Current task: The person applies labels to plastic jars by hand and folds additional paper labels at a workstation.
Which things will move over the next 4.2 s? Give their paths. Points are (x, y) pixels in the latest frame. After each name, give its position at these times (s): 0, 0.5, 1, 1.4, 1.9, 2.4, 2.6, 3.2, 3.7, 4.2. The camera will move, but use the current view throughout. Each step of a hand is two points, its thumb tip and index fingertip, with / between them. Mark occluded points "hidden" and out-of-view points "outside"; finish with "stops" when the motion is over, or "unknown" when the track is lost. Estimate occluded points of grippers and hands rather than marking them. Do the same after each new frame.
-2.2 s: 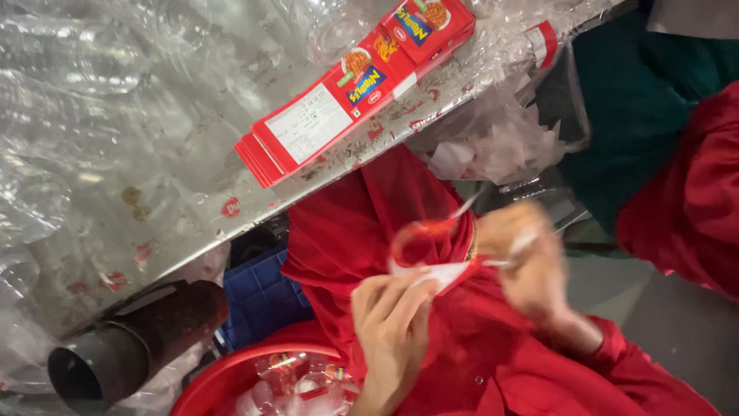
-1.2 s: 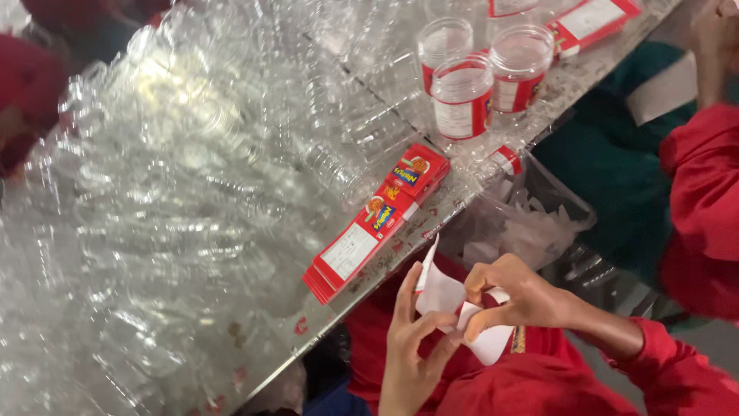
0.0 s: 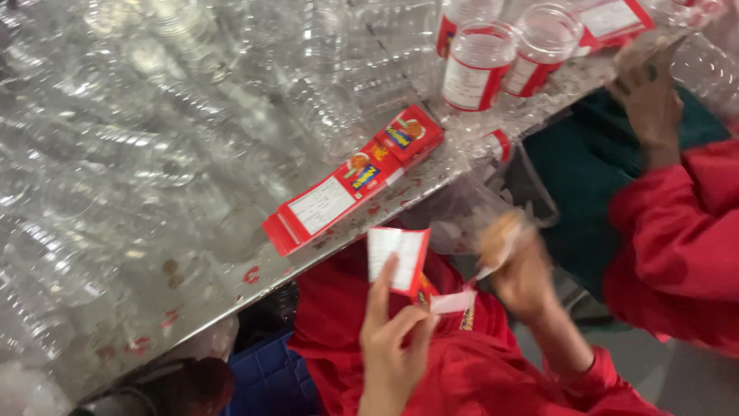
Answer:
red printed jar label: (406, 272) (416, 312) (452, 298) (516, 238) (627, 271) (470, 388) (485, 373) (412, 273) (416, 264) hidden
clear plastic jar: hidden hidden hidden (344, 142) (412, 287) (461, 379) (466, 381) (430, 255) (417, 265) hidden
left hand: (431, 315)/(429, 308) (416, 340)/(417, 328) (448, 319)/(454, 308) (326, 116)/(296, 97) (377, 288)/(368, 287) (442, 389)/(428, 367) (440, 397)/(429, 378) (404, 313)/(379, 274) (412, 312)/(389, 274) outside/(279, 396)
right hand: (520, 229)/(499, 247) (509, 186)/(500, 183) (505, 276)/(500, 239) (560, 245)/(562, 238) (690, 254)/(672, 239) (482, 368)/(466, 319) (496, 333)/(483, 285) (426, 320)/(437, 285) (438, 292)/(441, 278) (379, 235)/(375, 210)

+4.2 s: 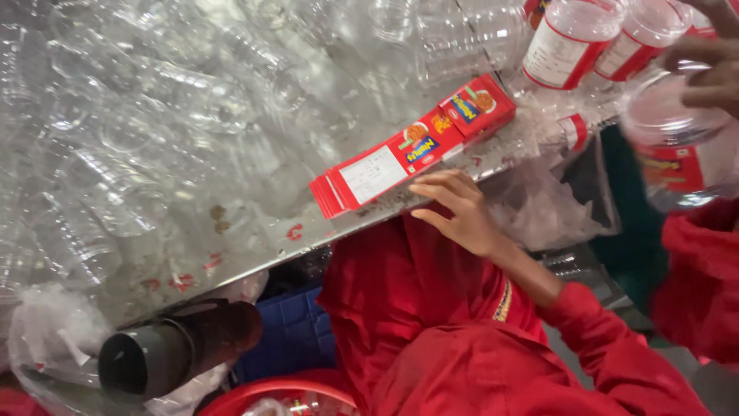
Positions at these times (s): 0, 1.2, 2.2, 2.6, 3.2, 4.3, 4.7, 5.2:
red printed jar label: (418, 144) (408, 257) (438, 284) (424, 259) (455, 246) (436, 246) (547, 261) (510, 209)
white backing paper strip: hidden hidden (467, 275) (502, 276) (467, 288) hidden hidden hidden
left hand: (318, 377)/(295, 351) (424, 281)/(422, 274) (404, 318)/(411, 308) (439, 297)/(419, 257) (459, 295)/(455, 291) (433, 295)/(441, 284) (505, 267)/(518, 263) (466, 245)/(475, 235)
right hand: (416, 210)/(417, 184) (462, 295)/(472, 256) (446, 282)/(445, 260) (461, 297)/(469, 276) (467, 265)/(455, 275) (563, 195)/(567, 184) (563, 270)/(545, 241) (590, 212)/(590, 189)

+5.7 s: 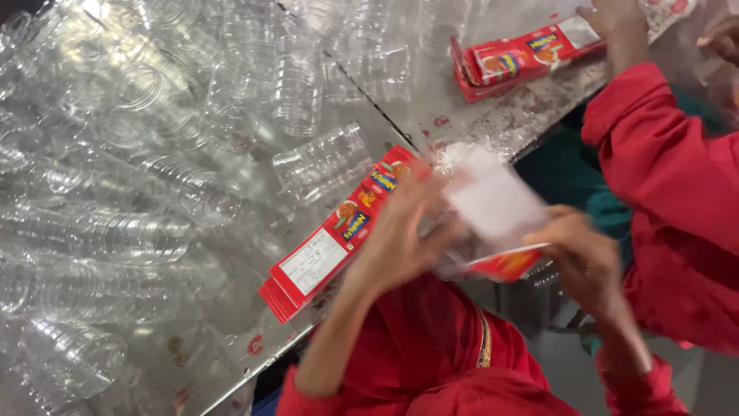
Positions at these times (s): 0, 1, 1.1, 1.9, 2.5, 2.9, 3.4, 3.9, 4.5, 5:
red printed jar label: (497, 220) (438, 412) (440, 403) (398, 336) (389, 340) (352, 143) (330, 151) stops
clear plastic jar: hidden (424, 399) (424, 399) (408, 323) (377, 343) (349, 132) (327, 140) stops
red printed jar label: (350, 223) (350, 223) (350, 223) (350, 223) (350, 223) (350, 223) (272, 276) (410, 343) (419, 341) (404, 325)
left hand: (454, 231)/(458, 186) outside outside (421, 377)/(383, 334) (426, 359)/(406, 338) (339, 272)/(330, 260) (231, 313)/(227, 308) (407, 349)/(404, 341) (441, 376)/(434, 375) (419, 367)/(419, 353)
right hand: (541, 239)/(534, 236) outside/(466, 371) (488, 409)/(472, 352) (453, 357)/(468, 322) (434, 355)/(412, 268) (353, 160)/(378, 93) (404, 244)/(417, 205) (436, 340)/(437, 302) (434, 351)/(437, 351) (462, 305)/(460, 313)

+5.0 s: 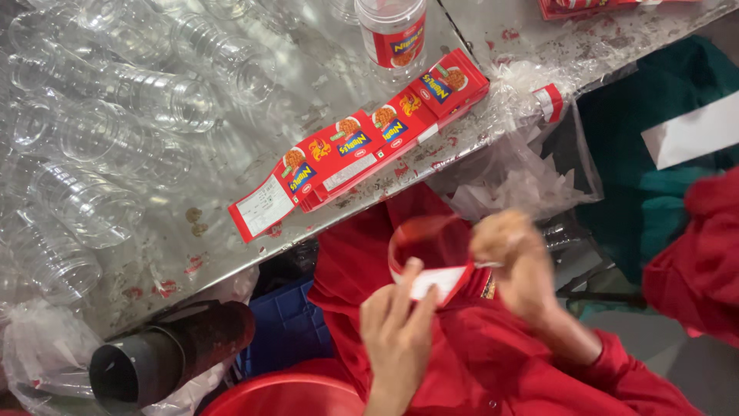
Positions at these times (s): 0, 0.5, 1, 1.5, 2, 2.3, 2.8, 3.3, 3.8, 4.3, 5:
red printed jar label: (430, 260) (365, 258) (432, 232) (427, 230) (445, 241) (451, 263) (555, 198) (537, 270) (662, 252) (500, 343) (447, 282)
clear plastic jar: hidden hidden hidden hidden hidden hidden hidden (258, 104) (449, 263) (483, 342) (517, 294)
white backing paper strip: (491, 263) (495, 248) (480, 293) (459, 277) (543, 230) hidden hidden hidden hidden hidden hidden
left hand: (433, 305)/(437, 291) (391, 302)/(286, 285) (440, 285)/(443, 282) (436, 283)/(439, 273) (445, 297)/(455, 284) (433, 305)/(439, 293) (319, 170)/(294, 140) (231, 80)/(193, 74) (388, 275)/(373, 273) (466, 366)/(449, 344) (425, 318)/(413, 260)
right hand: (491, 254)/(484, 262) (457, 249)/(453, 242) (451, 287)/(447, 274) (460, 268)/(454, 275) (567, 189)/(546, 214) (567, 121)/(544, 124) (583, 209)/(583, 200) (572, 229)/(557, 217) (670, 186)/(686, 154) (512, 342)/(520, 283) (451, 293)/(462, 247)

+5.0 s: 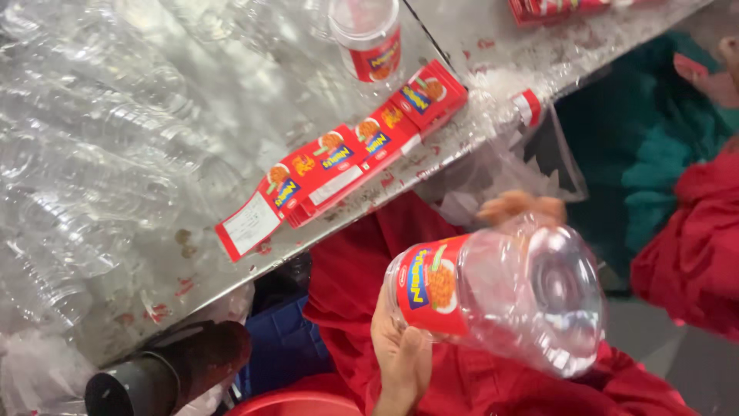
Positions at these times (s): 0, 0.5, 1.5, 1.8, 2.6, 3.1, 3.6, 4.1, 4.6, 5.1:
red printed jar label: (432, 287) (412, 256) (532, 16) (490, 26) stops
clear plastic jar: (497, 295) (415, 253) (528, 4) (485, 29) stops
red printed jar label: (283, 188) (283, 188) (294, 200) (281, 218) (387, 308) (430, 295) (327, 289) (396, 237) (398, 246) (413, 273)
white backing paper strip: hidden hidden hidden hidden hidden (447, 311) (472, 251) (471, 288) (553, 211) hidden
left hand: (416, 324)/(405, 267) (415, 311)/(385, 265) (285, 253)/(252, 227) (266, 273)/(265, 259) (427, 304)/(420, 300) (430, 326)/(431, 319) (327, 361)/(255, 355) (426, 297)/(422, 290) (407, 290)/(401, 286) (410, 295)/(412, 282)
right hand: (442, 299)/(451, 253) (456, 298)/(464, 288) (508, 47)/outside (467, 97)/(538, 40) (460, 336)/(455, 320) (442, 289)/(445, 306) (438, 253)/(440, 241) (439, 279)/(439, 267) (590, 177)/(558, 202) (504, 179)/(510, 167)

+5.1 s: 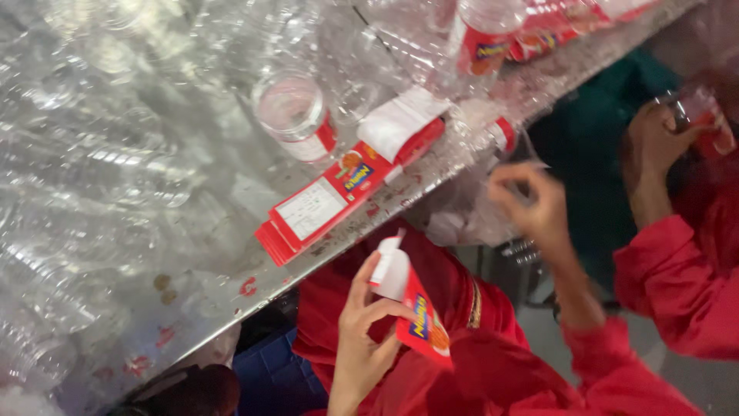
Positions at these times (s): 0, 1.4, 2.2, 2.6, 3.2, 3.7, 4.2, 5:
red printed jar label: (413, 306) (650, 239) (495, 391) (436, 301) (420, 268) (285, 277) (211, 213) (211, 213)
clear plastic jar: hidden (362, 138) (476, 388) (502, 321) (421, 266) (264, 285) (192, 208) (192, 208)
red printed jar label: (354, 172) (354, 172) (354, 172) (354, 172) (354, 172) (354, 172) (354, 172) (375, 189)
left hand: (408, 320)/(410, 307) (379, 187)/(364, 169) outside/(446, 389) (445, 347)/(434, 288) (418, 317)/(386, 278) (305, 295)/(282, 272) (351, 225)/(324, 191) (358, 217)/(353, 196)
right hand: (492, 193)/(497, 181) (686, 221)/(674, 216) (494, 350)/(475, 299) (457, 374)/(440, 322) (449, 310)/(452, 298) (390, 241)/(396, 207) (340, 84)/(334, 87) (382, 266)/(372, 227)

